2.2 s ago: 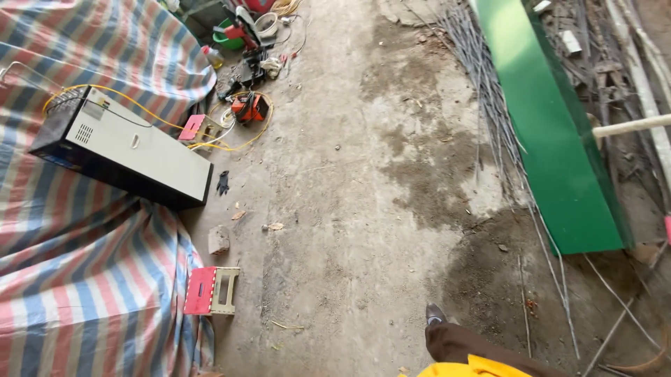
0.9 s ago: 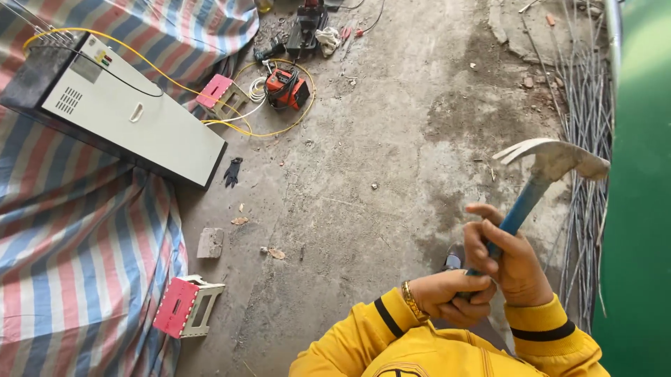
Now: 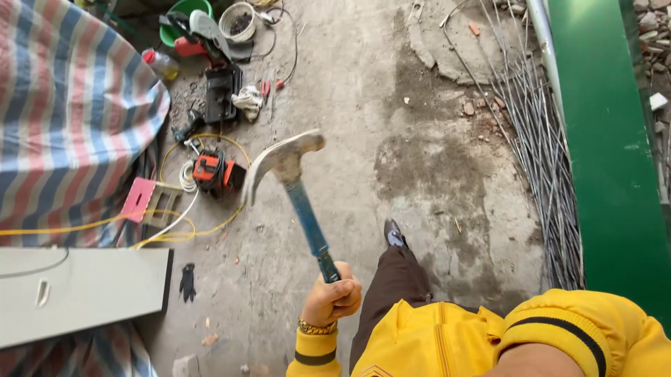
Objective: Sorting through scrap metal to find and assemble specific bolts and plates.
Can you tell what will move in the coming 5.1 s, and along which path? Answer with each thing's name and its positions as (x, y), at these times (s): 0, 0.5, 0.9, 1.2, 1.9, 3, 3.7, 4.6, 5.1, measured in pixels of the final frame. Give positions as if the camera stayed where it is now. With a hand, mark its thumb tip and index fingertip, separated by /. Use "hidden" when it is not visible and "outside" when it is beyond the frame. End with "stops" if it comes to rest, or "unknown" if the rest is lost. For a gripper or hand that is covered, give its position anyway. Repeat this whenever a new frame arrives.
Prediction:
claw hammer with blue handle: (302, 207) (408, 86) outside outside outside outside outside outside outside
left hand: (347, 285)/(340, 287) (395, 139)/(376, 146) outside outside outside outside outside outside outside

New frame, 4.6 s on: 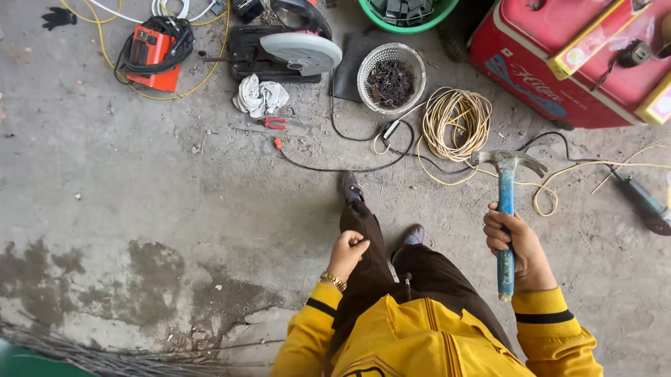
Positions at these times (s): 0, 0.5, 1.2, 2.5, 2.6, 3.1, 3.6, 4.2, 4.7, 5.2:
claw hammer with blue handle: (506, 207) (449, 242) (443, 96) (439, 89) (440, 89) (418, 89) (422, 82) (426, 90) stops
long rusty bolt with washer: hidden hidden hidden hidden hidden hidden hidden (380, 102) (386, 96) (399, 82)
small rusty metal plate with pin: hidden hidden hidden (383, 97) (383, 97) (383, 97) (381, 101) (376, 90) (369, 89) (377, 87)
left hand: (368, 246)/(361, 241) (326, 249)/(328, 243) (383, 106)/(377, 109) (386, 82)/(377, 79) (386, 84)/(376, 79) (367, 95)/(362, 92) (376, 100)/(380, 91) (366, 96)/(366, 91) (373, 98)/(371, 95) (378, 97)/(376, 94)
right hand: (493, 216)/(491, 205) (450, 275)/(456, 268) (439, 138)/(436, 134) (433, 113)/(438, 110) (434, 111)/(438, 108) (409, 103)/(413, 103) (414, 100)/(420, 97) (393, 111)/(394, 107) (392, 99)/(395, 102) (405, 67)/(404, 70)

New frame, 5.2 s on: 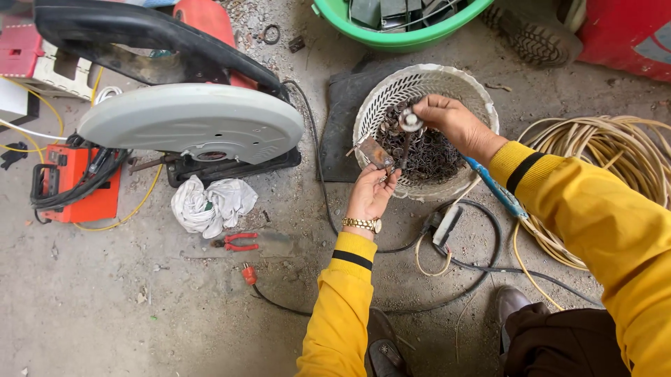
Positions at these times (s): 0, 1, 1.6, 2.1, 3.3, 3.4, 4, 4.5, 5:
long rusty bolt with washer: (407, 141) (442, 104) (407, 85) (330, 94) (352, 87) (357, 78) (347, 92) (360, 91) (343, 102)
small rusty metal plate with pin: (374, 153) (413, 104) (379, 113) (318, 135) (357, 108) (363, 99) (351, 120) (333, 119) (340, 129)
left hand: (384, 170)/(378, 165) (424, 109)/(425, 110) (401, 105)/(396, 107) (333, 115)/(330, 107) (386, 107)/(417, 92) (390, 108)/(420, 109) (355, 118)/(360, 115) (343, 114)/(346, 114) (336, 121)/(342, 111)
right hand: (413, 106)/(412, 113) outside/(466, 22) (441, 23)/(443, 12) (361, 146)/(362, 127) (398, 109)/(403, 92) (405, 101)/(408, 84) (395, 106)/(398, 98) (404, 97)/(408, 87) (386, 103)/(393, 93)

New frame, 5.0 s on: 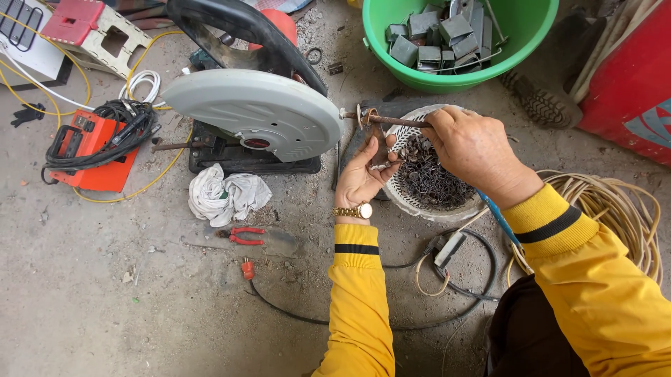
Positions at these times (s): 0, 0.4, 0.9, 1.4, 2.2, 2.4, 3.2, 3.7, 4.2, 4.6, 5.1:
long rusty bolt with washer: (388, 120) (393, 123) (390, 124) (383, 131) (399, 106) (401, 104) (399, 113) (402, 108) (405, 114) (410, 114) (411, 132)
small rusty metal plate with pin: (376, 145) (383, 148) (378, 146) (372, 151) (372, 127) (372, 129) (369, 127) (371, 129) (374, 131) (376, 133) (373, 145)
left hand: (372, 139)/(378, 130) (376, 142)/(383, 135) (374, 144)/(381, 138) (367, 149)/(376, 143) (370, 126)/(377, 124) (370, 125)/(376, 126) (365, 125)/(374, 128) (367, 123)/(373, 128) (373, 127)/(378, 129) (374, 127)/(376, 131) (375, 135)/(378, 139)
right hand: (426, 128)/(433, 121) (436, 136)/(438, 139) (422, 136)/(426, 128) (412, 144)/(419, 137) (430, 124)/(439, 118) (436, 114)/(444, 107) (426, 127)/(430, 119) (427, 123)/(429, 117) (423, 135)/(433, 120) (429, 131)/(434, 120) (432, 142)/(427, 150)

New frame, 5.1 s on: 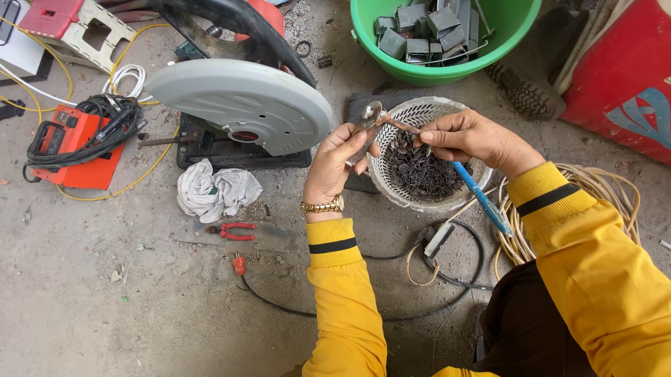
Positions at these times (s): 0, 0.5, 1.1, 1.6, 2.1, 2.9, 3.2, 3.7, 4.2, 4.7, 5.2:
long rusty bolt with washer: (402, 126) (398, 118) (406, 100) (401, 101) (388, 97) (394, 111) (403, 84) (419, 106) (432, 133) (389, 122) (398, 133)
small rusty metal plate with pin: (364, 139) (378, 129) (381, 110) (391, 117) (379, 118) (368, 116) (374, 116) (392, 124) (388, 148) (374, 132) (378, 149)
left hand: (366, 129)/(369, 133) (379, 126)/(378, 131) (384, 116)/(391, 124) (400, 129)/(405, 135) (379, 131)/(379, 122) (375, 128)/(375, 122) (380, 120)/(389, 132) (396, 131)/(405, 123) (394, 149)/(399, 149) (378, 131)/(378, 131) (378, 148)/(382, 148)
right hand: (423, 135)/(418, 143) (416, 129)/(419, 131) (424, 115)/(428, 115) (416, 119)/(421, 135) (407, 119)/(412, 130) (420, 120)/(419, 136) (417, 115)/(420, 124) (446, 108)/(464, 106) (457, 124)/(475, 110) (411, 130)/(428, 132) (422, 137)/(434, 132)

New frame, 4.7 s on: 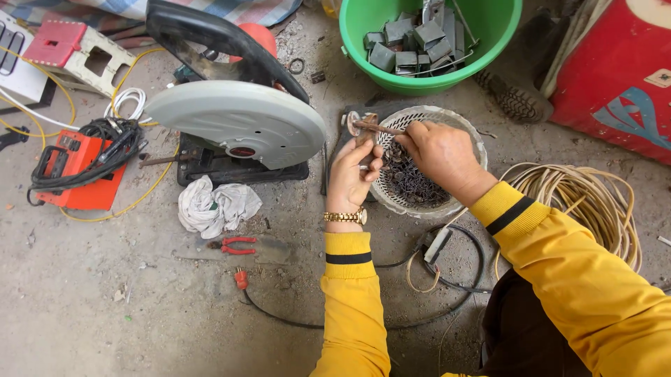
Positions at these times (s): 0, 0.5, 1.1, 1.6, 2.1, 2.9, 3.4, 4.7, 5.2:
long rusty bolt with washer: (381, 129) (391, 140) (376, 180) (378, 184) (376, 183) (370, 197) (327, 223) (411, 158) (411, 159)
small rusty metal plate with pin: (366, 139) (371, 156) (362, 190) (371, 193) (374, 196) (350, 204) (305, 242) (393, 163) (389, 157)
left hand: (369, 138)/(369, 138) (371, 155)/(375, 154) (362, 190)/(365, 187) (372, 192)/(372, 188) (372, 193)/(374, 189) (348, 204)/(349, 204) (310, 243)/(307, 238) (402, 151)/(402, 152) (391, 147)/(392, 150)
right hand: (402, 136)/(418, 137) (413, 142)/(425, 137) (394, 187)/(407, 190) (408, 185)/(410, 187) (405, 183)/(403, 184) (384, 206)/(398, 206) (347, 231)/(355, 227) (414, 172)/(409, 186) (415, 172)/(416, 170)

